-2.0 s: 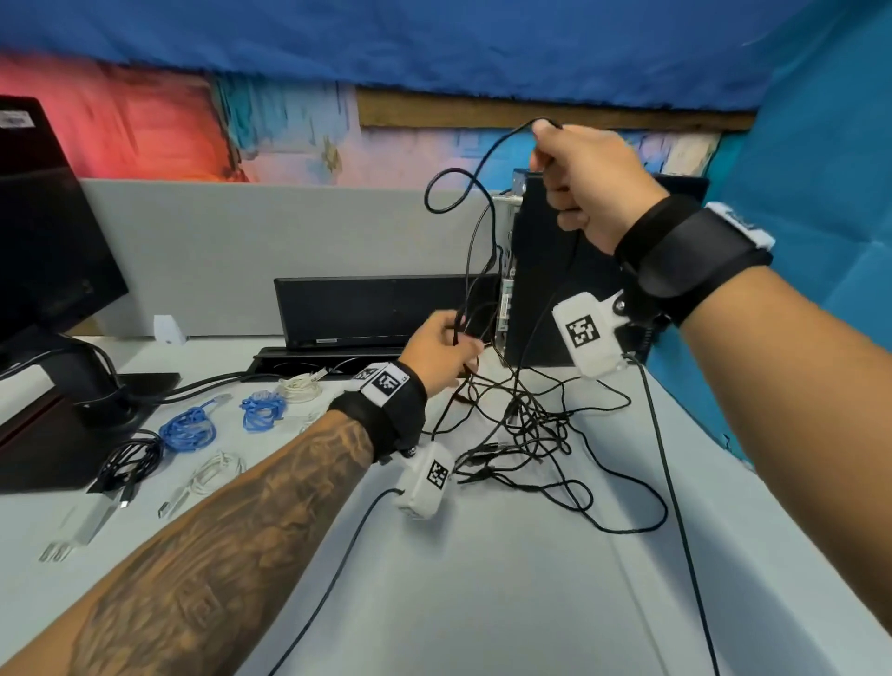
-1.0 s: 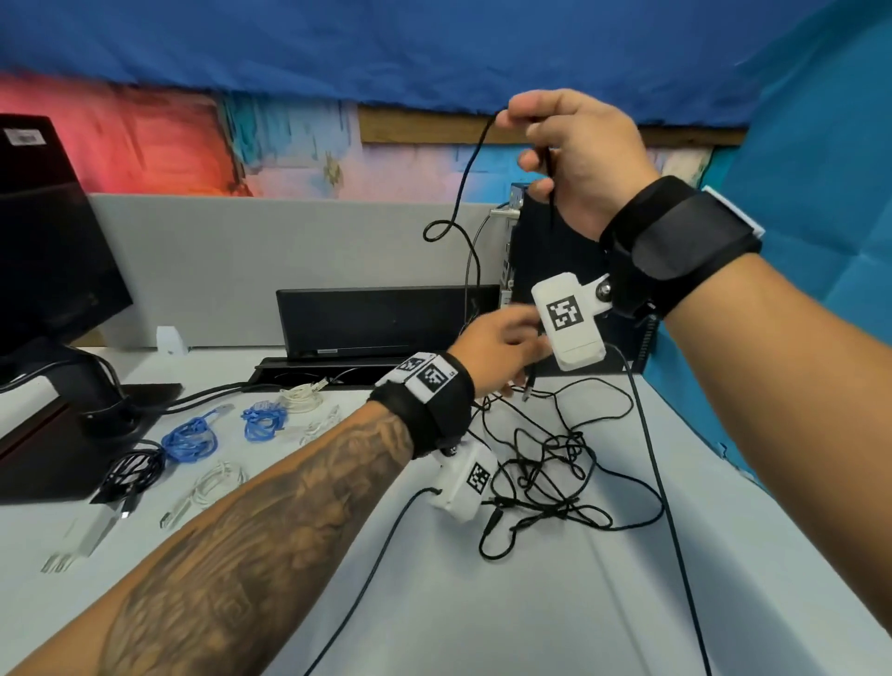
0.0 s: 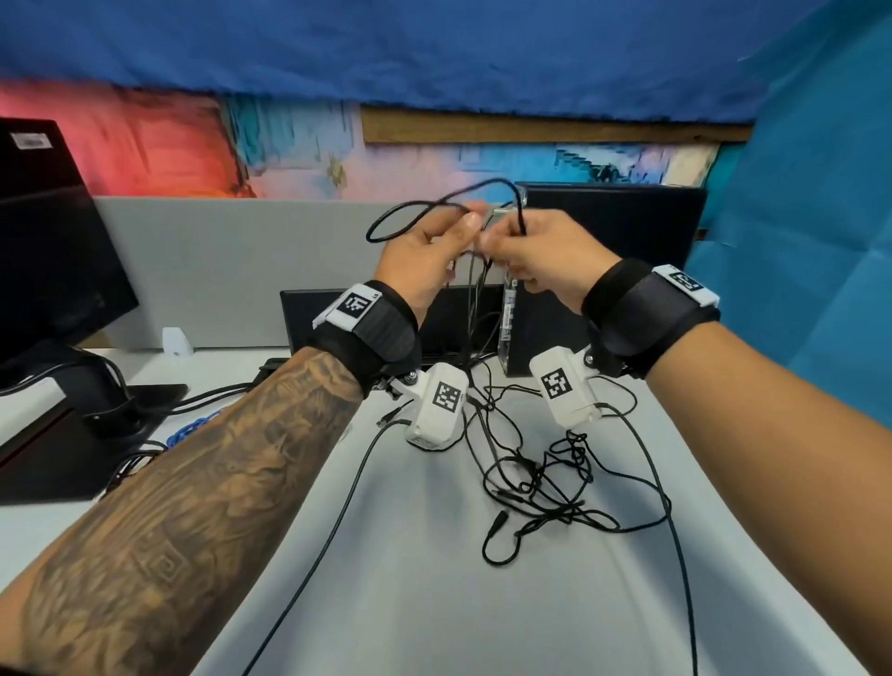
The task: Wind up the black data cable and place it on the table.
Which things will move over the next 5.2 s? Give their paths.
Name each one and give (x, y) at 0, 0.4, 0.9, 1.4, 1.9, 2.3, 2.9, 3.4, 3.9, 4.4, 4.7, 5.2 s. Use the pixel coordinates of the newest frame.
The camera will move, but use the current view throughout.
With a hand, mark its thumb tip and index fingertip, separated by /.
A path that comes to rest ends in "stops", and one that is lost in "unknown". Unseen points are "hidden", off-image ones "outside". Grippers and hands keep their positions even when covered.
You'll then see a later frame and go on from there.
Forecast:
black data cable: (481, 265) (529, 222) (474, 282) (487, 313) (459, 396) (443, 366) (412, 417) (433, 414) (390, 407) (415, 416) (397, 412) (389, 396)
left hand: (479, 216)/(484, 210) (460, 269)/(456, 275) (447, 212)/(458, 245) (475, 326)/(495, 358) (446, 339)/(458, 368) (410, 339)/(418, 350) (394, 377)/(411, 380) (408, 377)/(419, 375) (377, 366)/(387, 355) (412, 392)/(419, 414) (368, 358)/(374, 359) (362, 350)/(377, 344)
right hand: (479, 234)/(486, 245) (536, 142)/(533, 152) (474, 232)/(476, 243) (486, 218)/(495, 236) (431, 323)/(448, 336) (446, 318)/(445, 332) (421, 406)/(420, 424) (457, 376)/(446, 384) (413, 411)/(405, 427) (454, 373)/(442, 384) (412, 400)/(396, 410) (401, 413)/(394, 421)

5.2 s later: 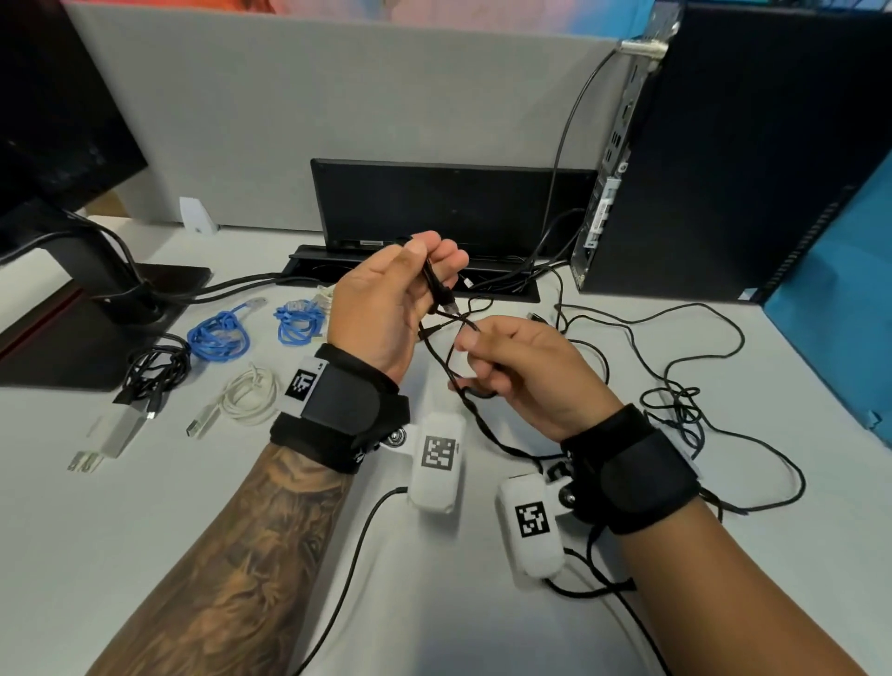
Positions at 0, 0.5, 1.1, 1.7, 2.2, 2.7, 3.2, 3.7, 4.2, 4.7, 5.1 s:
black data cable: (449, 314) (485, 323) (433, 292) (443, 310) (449, 318) (430, 291) (470, 316) (427, 298) (475, 304) (415, 287) (394, 271)
left hand: (415, 248)/(436, 241) (472, 304)/(467, 336) (368, 247)/(376, 240) (425, 264)/(443, 270) (427, 262)/(406, 303) (391, 239)/(389, 278) (435, 254)/(435, 288) (410, 251)/(432, 243) (464, 281)/(438, 322) (366, 243)/(366, 269) (330, 233)/(337, 258)
right hand: (462, 338)/(453, 348) (512, 315)/(510, 276) (488, 342)/(455, 336) (481, 321)/(476, 333) (556, 289)/(533, 281) (524, 326)/(505, 322) (482, 343)/(477, 355) (484, 346)/(467, 353) (533, 305)/(510, 298) (530, 316)/(518, 300) (529, 349)/(512, 302)

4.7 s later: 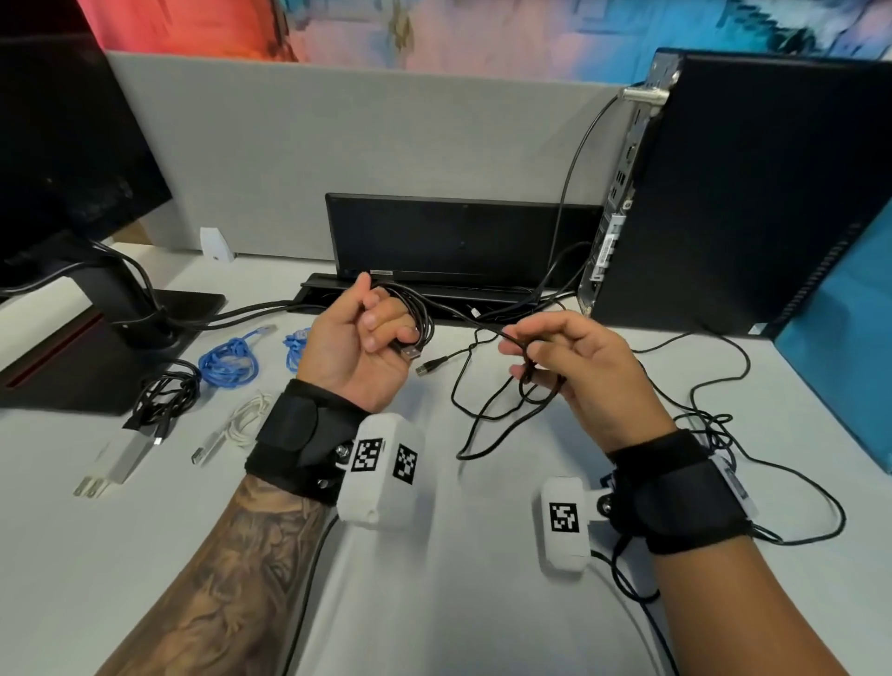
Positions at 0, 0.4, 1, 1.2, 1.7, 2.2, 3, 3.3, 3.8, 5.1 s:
black data cable: (421, 321) (400, 304) (312, 283) (363, 282) (489, 265) (459, 235) (522, 276) (475, 272) (457, 232) (483, 294)
left hand: (374, 276)/(373, 303) (339, 267)/(345, 292) (281, 266)/(270, 286) (323, 256)/(323, 280) (467, 201)/(473, 245) (439, 188)/(465, 184) (519, 284)/(492, 303) (476, 244)/(447, 270) (438, 192)/(450, 183) (503, 263)/(458, 310)
right hand: (534, 350)/(522, 334) (533, 383)/(517, 336) (590, 339)/(583, 335) (567, 343)/(569, 342) (532, 263)/(530, 288) (487, 299)/(480, 303) (590, 224)/(567, 217) (580, 244)/(560, 249) (495, 280)/(487, 312) (590, 223)/(574, 237)

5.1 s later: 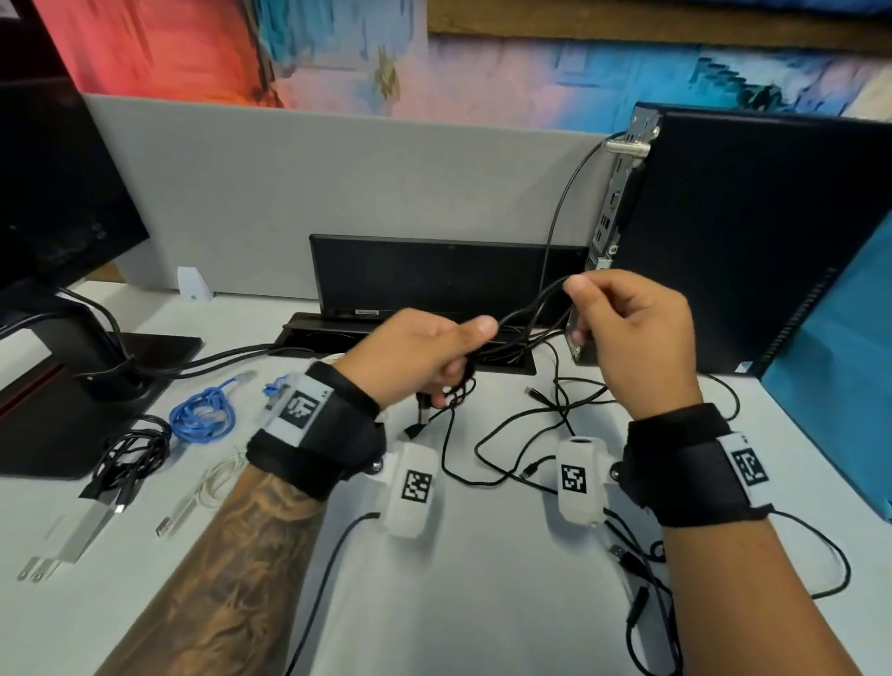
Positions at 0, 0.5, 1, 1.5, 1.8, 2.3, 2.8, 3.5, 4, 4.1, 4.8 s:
black data cable: (474, 348) (426, 291) (498, 335) (413, 289) (458, 310) (442, 283) (468, 299) (427, 283) (468, 318) (468, 321) (473, 329)
left hand: (494, 318)/(449, 368) (403, 254)/(426, 250) (502, 324)/(489, 359) (397, 253)/(415, 251) (460, 293)/(464, 324) (406, 246)/(431, 255) (467, 281)/(476, 309) (399, 220)/(403, 262) (459, 259)/(430, 315) (458, 256)/(432, 313) (443, 272)/(453, 323)
right hand: (581, 277)/(565, 290) (466, 363)/(462, 379) (525, 303)/(517, 297) (448, 355)/(463, 389) (512, 303)/(500, 266) (482, 328)/(471, 344) (501, 306)/(491, 332) (491, 327)/(467, 346) (469, 338)/(459, 353) (472, 336)/(469, 352) (479, 334)/(497, 368)

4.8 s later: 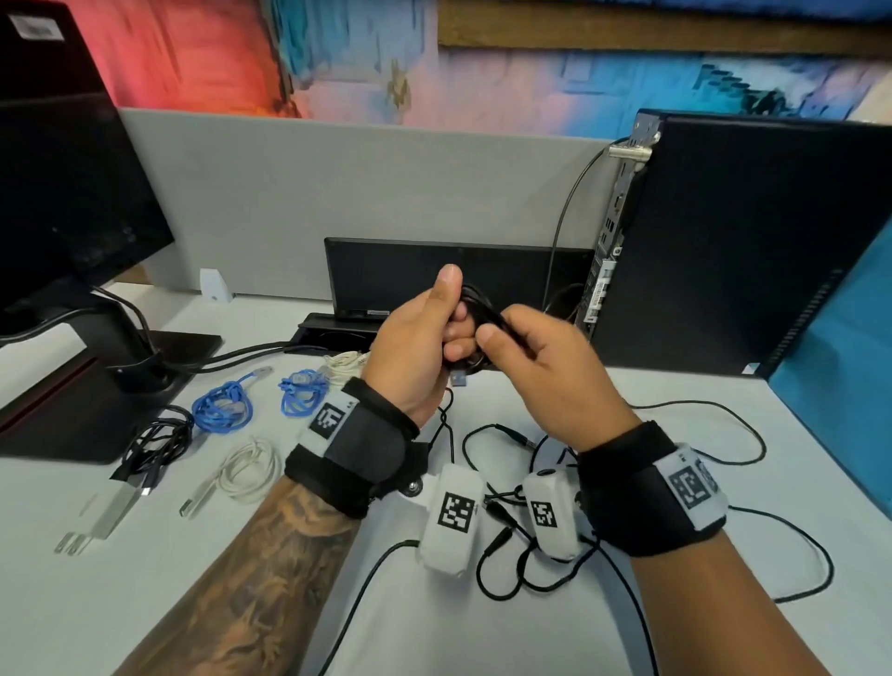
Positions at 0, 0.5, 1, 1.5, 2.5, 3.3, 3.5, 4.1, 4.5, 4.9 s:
black data cable: (477, 323) (464, 408) (468, 423) (458, 416) (479, 410) (475, 415) (482, 422) (495, 435) (485, 426) (508, 448)
left hand: (449, 270)/(458, 317) (441, 349)/(435, 394) (450, 366)/(444, 412) (432, 361)/(433, 406) (454, 361)/(470, 411) (494, 398)/(496, 387) (513, 412)/(497, 411) (503, 418)/(512, 398) (486, 392)/(496, 387) (507, 423)/(522, 404)
right hand: (482, 328)/(500, 361) (513, 389)/(492, 389) (524, 374)/(513, 360) (506, 393)/(492, 388) (465, 404)/(476, 372) (502, 365)/(475, 385) (534, 355)/(511, 371) (600, 326)/(581, 334) (538, 360)/(517, 367) (512, 393)/(509, 403)

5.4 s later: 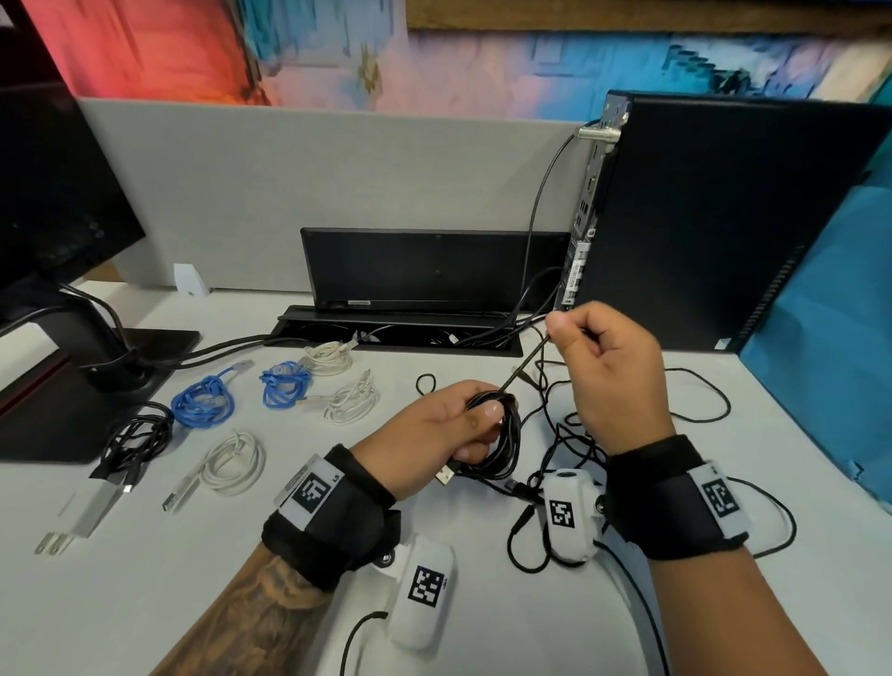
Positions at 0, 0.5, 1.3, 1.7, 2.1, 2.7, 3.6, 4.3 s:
black data cable: (491, 435) (459, 396) (459, 394) (465, 401) (457, 404) (458, 410) (464, 422) (452, 404)
left hand: (495, 407)/(509, 411) (442, 360)/(461, 371) (444, 358)/(470, 363) (476, 402)/(480, 372) (465, 389)/(474, 367) (468, 387)/(474, 392) (474, 412)/(470, 417) (461, 371)/(457, 398)
right hand: (553, 311)/(554, 344) (485, 376)/(474, 374) (448, 391)/(451, 353) (465, 385)/(473, 370) (467, 381)/(470, 374) (465, 387)/(455, 373) (472, 391)/(464, 382) (480, 362)/(466, 341)

